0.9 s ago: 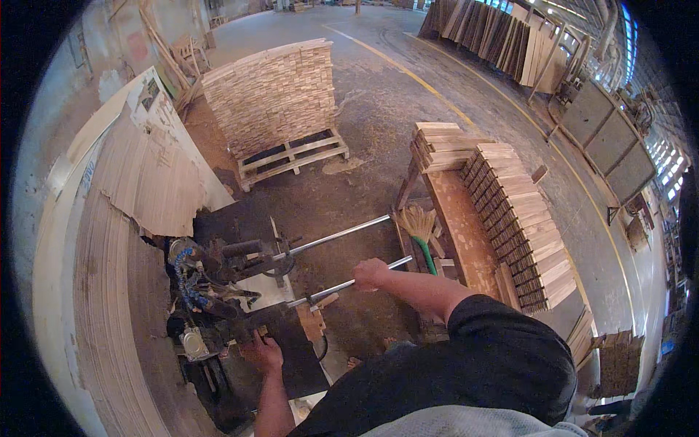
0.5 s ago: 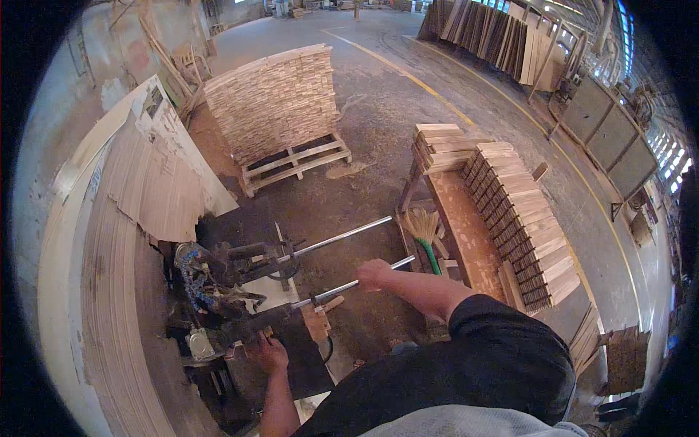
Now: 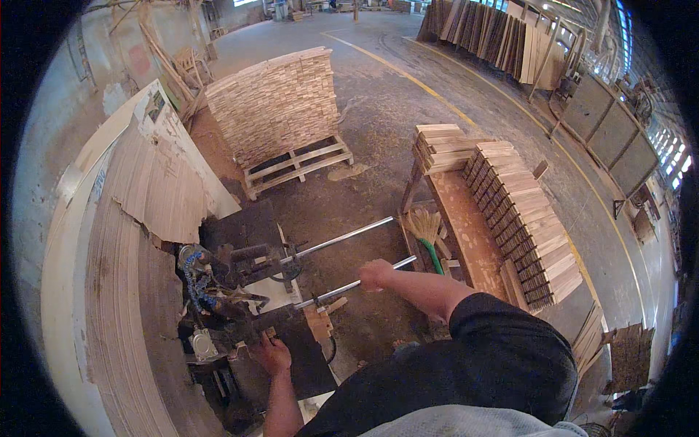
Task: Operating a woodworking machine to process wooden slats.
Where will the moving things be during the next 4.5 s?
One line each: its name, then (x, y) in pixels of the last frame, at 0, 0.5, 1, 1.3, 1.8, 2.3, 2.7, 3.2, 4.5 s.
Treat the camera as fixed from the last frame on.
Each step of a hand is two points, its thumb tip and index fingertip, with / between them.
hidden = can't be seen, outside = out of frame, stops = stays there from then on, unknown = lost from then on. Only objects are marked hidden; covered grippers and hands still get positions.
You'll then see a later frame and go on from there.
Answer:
short light wooden slat: hidden hidden hidden hidden (325, 331) (454, 314) (514, 286) (516, 292) (516, 292)
left hand: (275, 338)/(259, 329) (274, 340)/(262, 331) (273, 338)/(259, 330) (273, 338)/(259, 328) (342, 355)/(330, 342) (437, 327)/(439, 308) (438, 343)/(438, 330) (414, 333)/(414, 324) (467, 385)/(470, 376)
right hand: (368, 285)/(373, 282) (369, 285)/(372, 282) (367, 285)/(372, 282) (368, 285)/(372, 282) (359, 317)/(359, 304) (468, 311)/(462, 314) (520, 312)/(516, 311) (517, 328)/(513, 329) outside

